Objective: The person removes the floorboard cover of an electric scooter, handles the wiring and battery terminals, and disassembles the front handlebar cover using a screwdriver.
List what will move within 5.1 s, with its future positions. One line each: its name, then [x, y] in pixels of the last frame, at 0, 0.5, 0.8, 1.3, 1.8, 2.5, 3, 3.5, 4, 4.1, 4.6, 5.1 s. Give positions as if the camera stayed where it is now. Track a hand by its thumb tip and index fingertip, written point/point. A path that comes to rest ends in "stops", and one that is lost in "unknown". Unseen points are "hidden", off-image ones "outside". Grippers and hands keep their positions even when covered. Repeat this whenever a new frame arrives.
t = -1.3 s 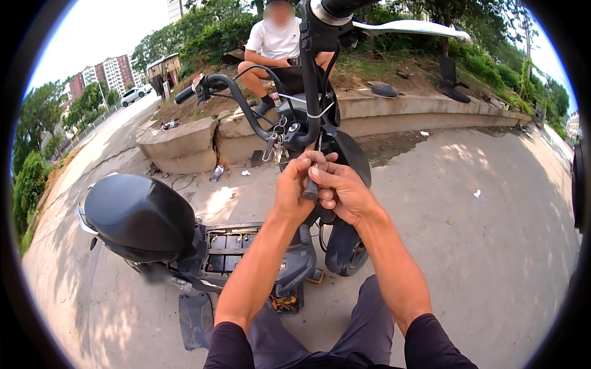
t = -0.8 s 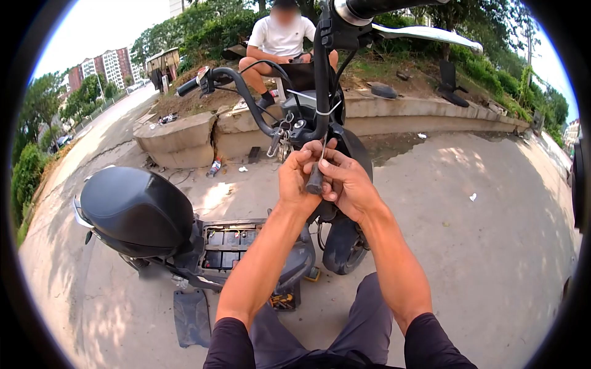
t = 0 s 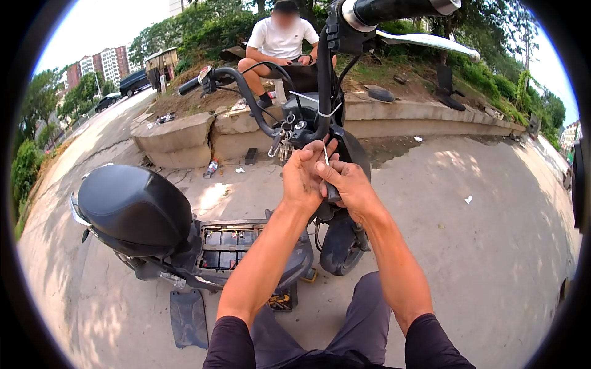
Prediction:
screwdriver with dark handle: [329, 173] [358, 191] [355, 196] [354, 210] [349, 218] [349, 220] [341, 159] [337, 162] [331, 151] [334, 153] [334, 147] [329, 145]
left hand: [306, 151]/[320, 142] [323, 153]/[311, 140] [325, 138]/[318, 130] [327, 137]/[318, 134] [324, 138]/[318, 135] [322, 133]/[317, 134] [323, 137]/[316, 133] [324, 138]/[315, 132] [322, 141]/[314, 132] [320, 142]/[314, 131] stops
right hand: [318, 163]/[320, 179] [344, 186]/[344, 191] [344, 195]/[342, 200] [341, 211]/[343, 214] [337, 220]/[339, 223] [340, 218]/[337, 220] [333, 159]/[329, 142] [330, 159]/[330, 141] [326, 154]/[323, 139] [325, 153]/[319, 141] [325, 143]/[328, 135] [325, 145]/[331, 145]

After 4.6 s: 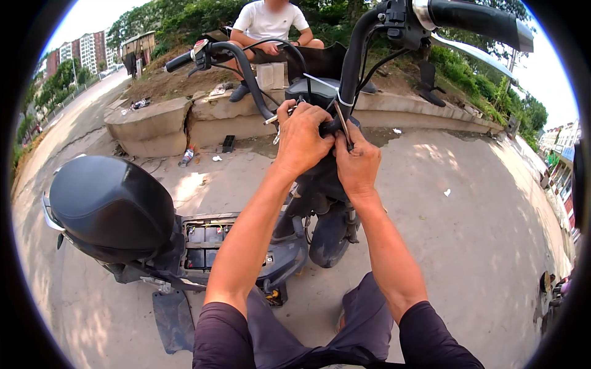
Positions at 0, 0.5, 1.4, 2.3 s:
screwdriver with dark handle: [348, 138] [343, 136] [342, 136] [325, 293]
left hand: [328, 134]/[328, 123] [329, 133]/[327, 123] [325, 136]/[329, 122] [274, 244]/[280, 239]
right hand: [340, 133]/[342, 126] [339, 136]/[344, 136] [336, 135]/[338, 134] [318, 297]/[319, 299]

